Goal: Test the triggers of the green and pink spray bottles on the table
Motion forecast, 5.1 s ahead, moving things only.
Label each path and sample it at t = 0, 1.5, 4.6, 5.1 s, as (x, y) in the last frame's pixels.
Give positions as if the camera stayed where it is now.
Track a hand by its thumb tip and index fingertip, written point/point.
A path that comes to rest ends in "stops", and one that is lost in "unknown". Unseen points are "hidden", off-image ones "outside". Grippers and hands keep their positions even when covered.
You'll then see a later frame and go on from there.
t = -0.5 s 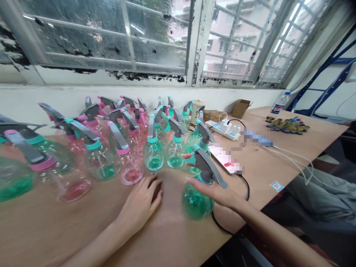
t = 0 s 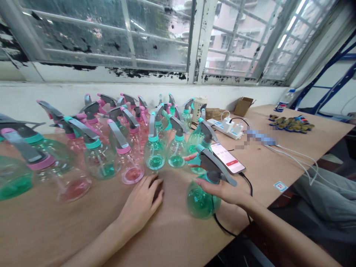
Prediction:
green spray bottle: (203, 191) (201, 191) (197, 198) (197, 197)
right hand: (192, 178)/(184, 162) (191, 179)/(188, 164) (185, 185)/(180, 164) (182, 191)/(178, 161)

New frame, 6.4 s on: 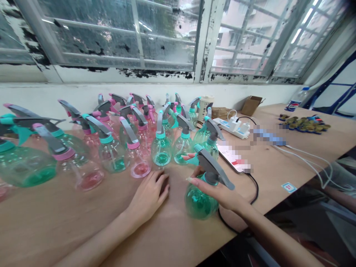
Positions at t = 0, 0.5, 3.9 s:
pink spray bottle: (3, 190) (3, 190) outside
left hand: (167, 184)/(169, 178) (167, 184)/(169, 178) outside
right hand: (190, 181)/(183, 163) (190, 180)/(183, 165) outside

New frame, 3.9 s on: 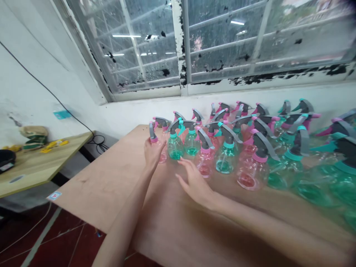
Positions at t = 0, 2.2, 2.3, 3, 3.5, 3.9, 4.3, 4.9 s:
green spray bottle: (175, 145) outside outside outside outside outside outside outside
pink spray bottle: (159, 149) (169, 149) stops
left hand: (164, 142)/(154, 139) (227, 204)/(227, 190) (256, 208)/(262, 199) (293, 200)/(305, 197) (292, 202)/(301, 201) (293, 204)/(300, 205) (292, 203)/(300, 204) (292, 203)/(297, 203)
right hand: (181, 174)/(178, 162) (351, 212)/(330, 176) outside (350, 184)/(343, 171) outside/(347, 169) outside outside/(352, 174) outside

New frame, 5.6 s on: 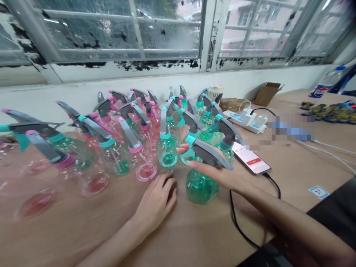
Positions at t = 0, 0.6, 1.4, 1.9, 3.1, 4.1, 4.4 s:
green spray bottle: (202, 179) (203, 183) (203, 184) (201, 186) (165, 211) hidden outside
left hand: (173, 189)/(177, 184) (173, 189)/(177, 184) (173, 189)/(177, 184) (173, 189)/(177, 184) (180, 223)/(167, 183) unknown
right hand: (187, 164)/(183, 155) (188, 168)/(180, 156) (187, 168)/(181, 157) (185, 169)/(180, 157) (144, 189)/(145, 176) outside/(45, 207) outside/(66, 225)

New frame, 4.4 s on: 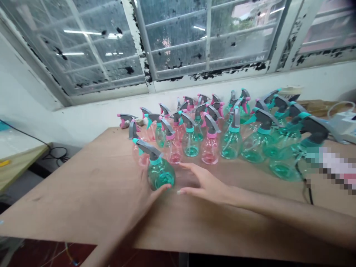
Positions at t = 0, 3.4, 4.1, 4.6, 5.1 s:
green spray bottle: (160, 171) (174, 135) stops
pink spray bottle: (140, 151) (267, 166) (260, 163) (255, 162) (251, 162)
left hand: (164, 183)/(151, 161) (234, 175)/(238, 163) (234, 177)/(238, 166) stops
right hand: (179, 193)/(177, 163) (263, 147)/(265, 144) unknown

